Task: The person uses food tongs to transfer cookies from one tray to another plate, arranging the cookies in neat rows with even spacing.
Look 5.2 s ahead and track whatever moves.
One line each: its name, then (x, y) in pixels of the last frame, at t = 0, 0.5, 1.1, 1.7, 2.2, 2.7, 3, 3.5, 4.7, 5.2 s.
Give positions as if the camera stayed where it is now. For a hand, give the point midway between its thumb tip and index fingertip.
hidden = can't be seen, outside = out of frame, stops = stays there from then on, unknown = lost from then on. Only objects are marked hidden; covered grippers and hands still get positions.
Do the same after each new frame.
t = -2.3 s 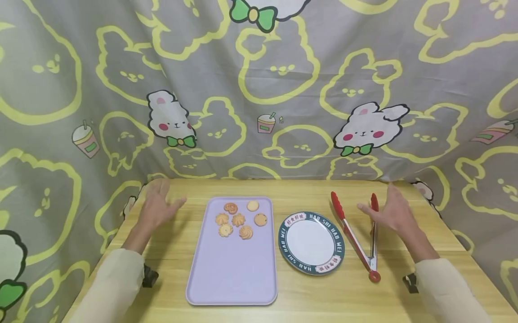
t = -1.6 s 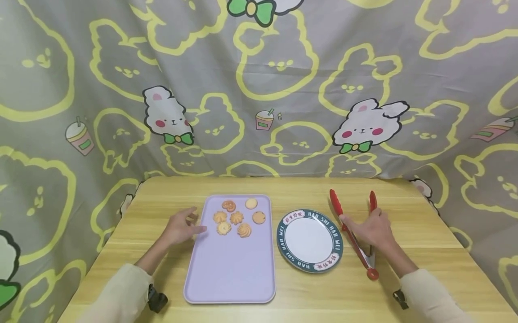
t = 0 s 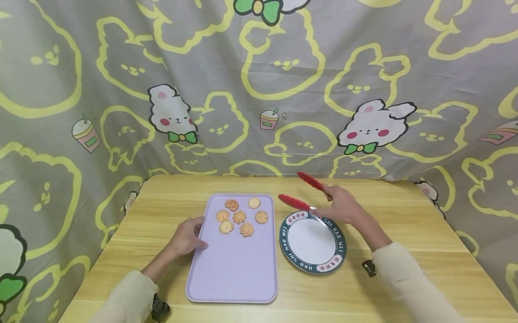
red-tipped metal tongs: (330, 205) (305, 213) (296, 218) (296, 218) (314, 219) (340, 226) (344, 231) (344, 228) (286, 230) (286, 229)
round golden speckled cookie: (261, 217) (261, 217) (261, 217) (260, 219) (274, 216) (297, 219) (302, 223) stops
right hand: (318, 202) (294, 214) (284, 220) (284, 225) (303, 220) (329, 227) (333, 232) (332, 229) (274, 235) (273, 235)

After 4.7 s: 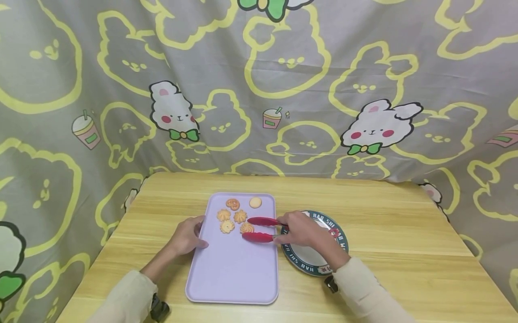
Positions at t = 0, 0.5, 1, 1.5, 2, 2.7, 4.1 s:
red-tipped metal tongs: (288, 231) (287, 230) (303, 230) (336, 229) (360, 235) (366, 239) (292, 212)
golden swirl cookie: (247, 230) (247, 229) (262, 224) (294, 218) (315, 221) (320, 226) hidden
right hand: (275, 235) (275, 235) (292, 230) (324, 228) (348, 233) (354, 238) (282, 214)

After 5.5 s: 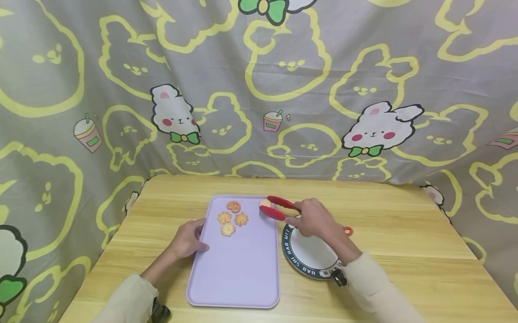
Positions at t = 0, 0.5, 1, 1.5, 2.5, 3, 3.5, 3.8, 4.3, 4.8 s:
red-tipped metal tongs: (303, 216) (334, 231) (346, 246) (346, 249) (291, 224) (277, 226) (276, 226) (277, 226) (276, 226) (282, 225)
smooth pale round cookie: (265, 205) (289, 221) (298, 237) (299, 244) stops
right hand: (291, 219) (322, 233) (333, 247) (333, 250) (279, 230) (266, 230) (264, 229) (266, 229) (265, 230) (271, 228)

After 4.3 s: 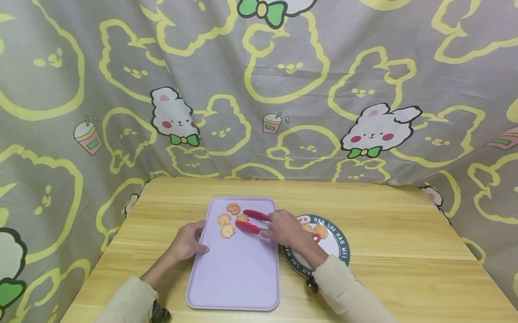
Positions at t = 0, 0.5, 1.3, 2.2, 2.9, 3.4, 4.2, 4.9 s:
red-tipped metal tongs: (276, 228) (282, 227) (340, 241) (365, 261) (339, 245) (300, 228) (266, 239) (266, 239)
golden flower-shaped cookie: (242, 220) (247, 219) (292, 227) (313, 243) stops
right hand: (265, 231) (271, 230) (325, 241) (347, 259) (325, 245) (288, 229) (254, 242) (253, 242)

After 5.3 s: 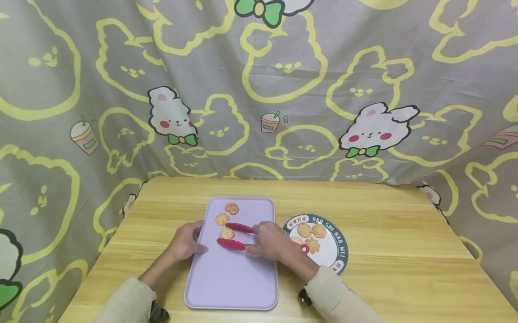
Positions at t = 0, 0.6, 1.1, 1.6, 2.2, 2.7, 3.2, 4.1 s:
red-tipped metal tongs: (262, 240) (268, 240) (299, 240) (339, 243) (374, 258) (381, 264) (376, 254) (287, 225)
pale scalloped cookie with dark specks: (227, 234) (231, 234) (259, 229) (295, 227) (324, 237) (329, 244) stops
right hand: (250, 245) (255, 243) (286, 244) (324, 243) (355, 256) (362, 263) (355, 254) (275, 228)

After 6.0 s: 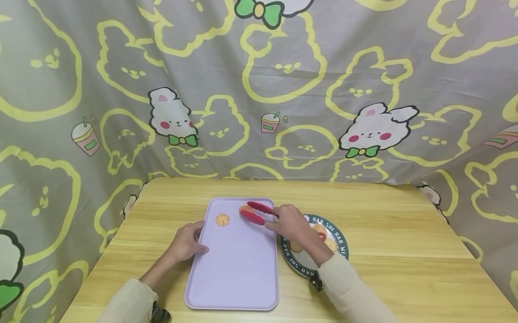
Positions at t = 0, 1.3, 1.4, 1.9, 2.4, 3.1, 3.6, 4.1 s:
red-tipped metal tongs: (280, 222) (357, 266) (357, 267) (354, 265) (317, 240) (260, 222) (252, 226) (251, 227)
brown patterned cookie: (246, 211) (304, 254) (304, 255) (305, 258) (305, 258) hidden hidden hidden
right hand: (270, 225) (341, 264) (341, 266) (337, 264) (303, 245) (251, 227) (242, 231) (241, 230)

